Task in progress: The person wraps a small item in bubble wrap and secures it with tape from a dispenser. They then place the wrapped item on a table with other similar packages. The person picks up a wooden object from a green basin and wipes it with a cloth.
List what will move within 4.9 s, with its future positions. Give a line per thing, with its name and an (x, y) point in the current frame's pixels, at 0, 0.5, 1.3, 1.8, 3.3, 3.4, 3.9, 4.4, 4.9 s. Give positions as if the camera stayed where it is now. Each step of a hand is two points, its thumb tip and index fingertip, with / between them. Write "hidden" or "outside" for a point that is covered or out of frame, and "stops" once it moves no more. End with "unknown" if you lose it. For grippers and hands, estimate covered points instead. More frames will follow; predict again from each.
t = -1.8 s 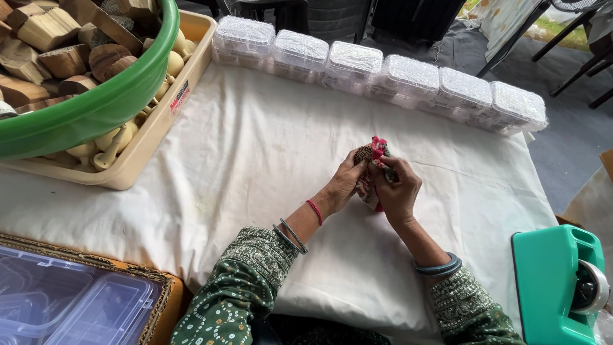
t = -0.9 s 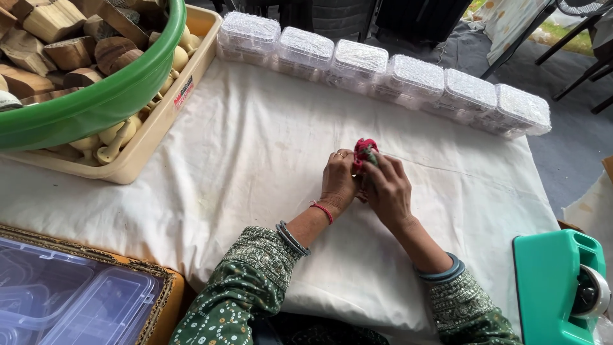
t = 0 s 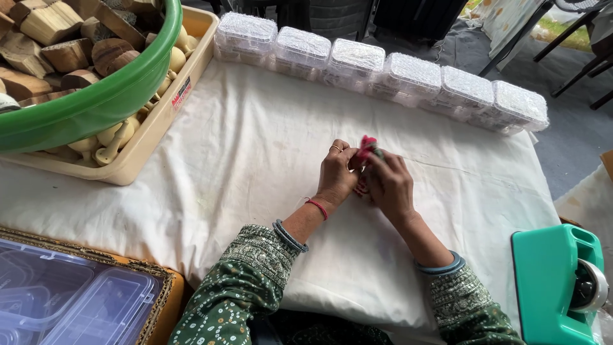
round carved wooden stamp block: (356, 161) (356, 161) (354, 162) (359, 154) stops
red floral cloth: (367, 163) (369, 158) (365, 161) (371, 167) (357, 163) (355, 166) (356, 166) (352, 166) (355, 160)
left hand: (358, 167)/(360, 155) (364, 166)/(364, 152) (355, 167)/(357, 148) (364, 148)/(361, 146) (347, 144)/(360, 138) (342, 141)/(355, 133) (341, 140)/(355, 134) (342, 140)/(357, 136) (347, 142)/(361, 139)
right hand: (370, 171)/(370, 153) (372, 169)/(371, 153) (368, 177)/(361, 161) (384, 173)/(378, 150) (355, 184)/(352, 166) (356, 185)/(354, 166) (356, 185)/(354, 170) (354, 187)/(350, 172) (360, 178)/(352, 166)

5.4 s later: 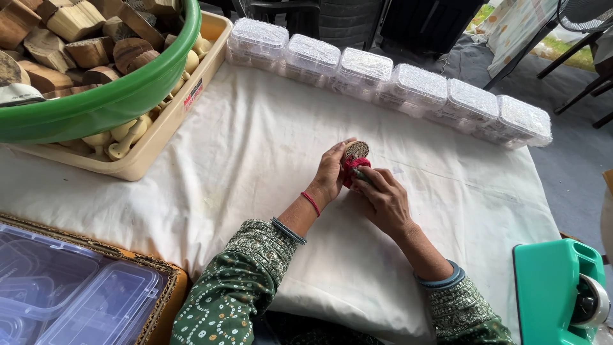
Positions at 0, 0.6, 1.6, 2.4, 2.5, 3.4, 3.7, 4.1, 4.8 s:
round carved wooden stamp block: (355, 152) (365, 159) (361, 161) (369, 158) (373, 163) (365, 151) (360, 148) (376, 156) (365, 159)
red floral cloth: (355, 172) (366, 184) (370, 164) (374, 189) (375, 192) (375, 175) (359, 179) (380, 186) (370, 204)
left hand: (345, 143)/(359, 140) (359, 145)/(371, 154) (365, 169)/(363, 160) (359, 152)/(368, 153) (364, 160)/(369, 157) (365, 155)/(358, 154) (356, 150)/(349, 152) (361, 151)/(364, 153) (384, 169)/(361, 150)
right hand: (358, 192)/(356, 179) (378, 184)/(374, 164) (369, 182)/(362, 169) (372, 172)/(382, 157) (363, 179)/(386, 152) (375, 176)/(380, 153) (357, 193)/(355, 178) (391, 167)/(388, 153) (370, 179)/(368, 173)

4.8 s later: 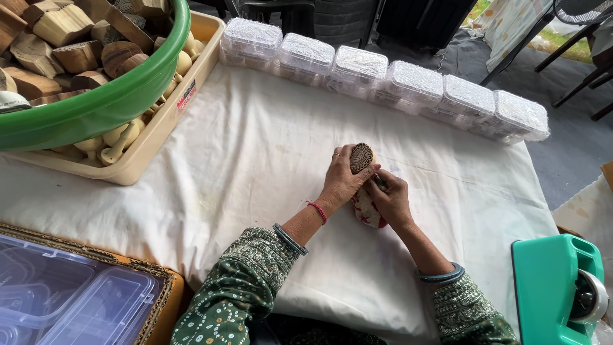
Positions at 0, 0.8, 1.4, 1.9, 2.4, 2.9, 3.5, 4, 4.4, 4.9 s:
round carved wooden stamp block: (361, 158) (357, 167) (358, 164) (373, 160) (365, 170) (365, 179) (364, 167) (362, 158) (354, 153) (367, 160)
red floral cloth: (368, 203) (365, 171) (370, 181) (377, 193) (375, 195) (380, 196) (369, 185) (370, 194) (367, 193) (369, 182)
left hand: (380, 167)/(358, 149) (364, 172)/(356, 151) (369, 175)/(357, 151) (373, 182)/(359, 142) (370, 162)/(363, 138) (362, 191)/(364, 137) (363, 179)/(368, 130) (360, 155)/(361, 145) (348, 148)/(351, 139) (353, 155)/(365, 148)
right hand: (367, 178)/(365, 172) (365, 183)/(360, 168) (377, 175)/(374, 161) (381, 165)/(383, 156) (386, 165)/(381, 156) (375, 174)/(373, 167) (367, 182)/(360, 167) (372, 176)/(375, 166) (377, 188)/(371, 172) (364, 196)/(360, 176)

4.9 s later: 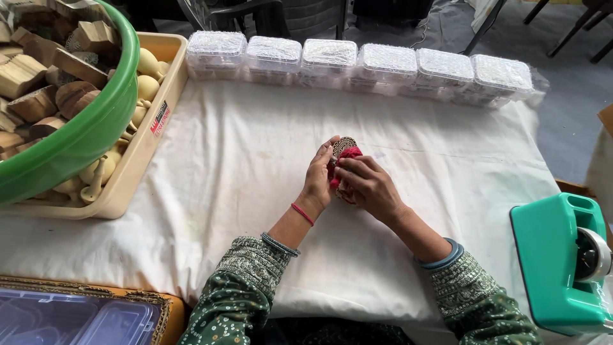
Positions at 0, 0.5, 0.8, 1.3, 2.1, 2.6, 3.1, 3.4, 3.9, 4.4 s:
round carved wooden stamp block: (344, 149) (339, 154) (341, 152) (349, 153) (345, 156) (337, 143) (348, 157) (345, 159) (345, 161) (348, 173)
red floral cloth: (347, 172) (348, 159) (370, 167) (360, 168) (352, 172) (339, 179) (354, 174) (355, 173) (354, 172) (358, 169)
left hand: (329, 147)/(340, 137) (320, 140)/(344, 137) (342, 151)/(342, 136) (347, 154)/(348, 136) (336, 146)/(334, 147) (336, 148)/(334, 141) (344, 149)/(349, 130) (339, 144)/(339, 132) (337, 146)/(331, 131) (367, 179)/(348, 126)
right hand: (345, 187)/(336, 169) (345, 182)/(335, 165) (388, 158)/(376, 137) (354, 159)/(359, 152) (351, 163)/(357, 137) (343, 181)/(337, 165) (363, 155)/(357, 146) (358, 157)/(353, 148) (364, 161)/(361, 151) (368, 171)/(357, 162)

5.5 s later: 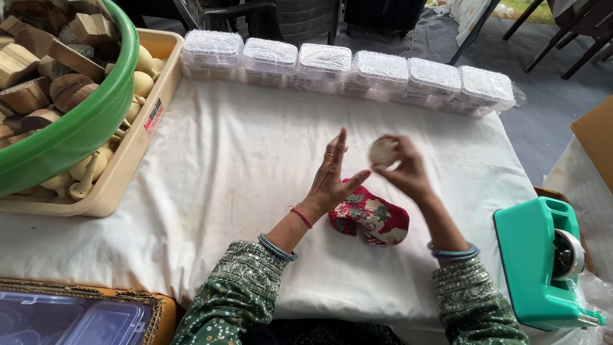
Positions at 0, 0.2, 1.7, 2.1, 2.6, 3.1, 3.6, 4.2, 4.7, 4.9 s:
round carved wooden stamp block: (384, 152) (416, 155) (414, 163) stops
red floral cloth: (370, 216) (377, 219) (344, 183) (346, 183) (346, 184) (400, 152) (357, 179) (356, 182) (356, 170) (355, 174)
star-shaped carved wooden stamp block: hidden hidden hidden hidden outside (343, 164) (351, 163) (346, 158) (346, 168) (344, 166)
left hand: (370, 175)/(340, 127) (385, 209)/(377, 163) (84, 39)/(37, 0) (101, 39)/(89, 11) outside (354, 175)/(340, 131) (362, 173)/(348, 129) (352, 168)/(341, 125) (351, 174)/(349, 133) (349, 175)/(350, 134)
right hand: (371, 168)/(380, 138) (406, 166)/(418, 136) (352, 196)/(346, 163) (350, 196)/(347, 163) (345, 197)/(352, 168) (397, 153)/(407, 138) (358, 183)/(360, 166) (365, 188)/(363, 170) (359, 180)/(356, 160) (360, 179)/(356, 167)

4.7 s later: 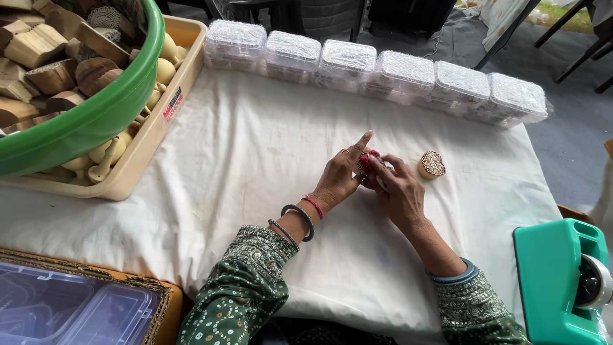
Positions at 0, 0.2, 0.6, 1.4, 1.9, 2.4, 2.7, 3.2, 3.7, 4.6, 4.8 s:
red floral cloth: (372, 169) (370, 172) (372, 172) (379, 180) (384, 178) (390, 174) (378, 185) (382, 186) (385, 183) (370, 170) (373, 172)
star-shaped carved wooden stamp block: (361, 166) (360, 164) (361, 168) (367, 157) (371, 158) (374, 164) (368, 152) (370, 159) (368, 168) (360, 168) (359, 167)
left hand: (365, 173)/(368, 130) (364, 174)/(369, 132) (367, 179)/(373, 136) (368, 171)/(369, 139) (365, 163)/(373, 145) (379, 179)/(381, 150) (372, 166)/(369, 141) (371, 174)/(370, 143) (373, 184)/(377, 154) (366, 175)/(366, 151) (364, 178)/(366, 152)
right hand: (374, 179)/(373, 158) (374, 179)/(371, 166) (377, 179)/(370, 166) (377, 168)/(379, 150) (377, 171)/(383, 155) (396, 160)/(395, 153) (383, 169)/(379, 159) (380, 169)/(381, 154) (383, 169)/(382, 160) (373, 188)/(368, 168) (372, 183)/(374, 161)

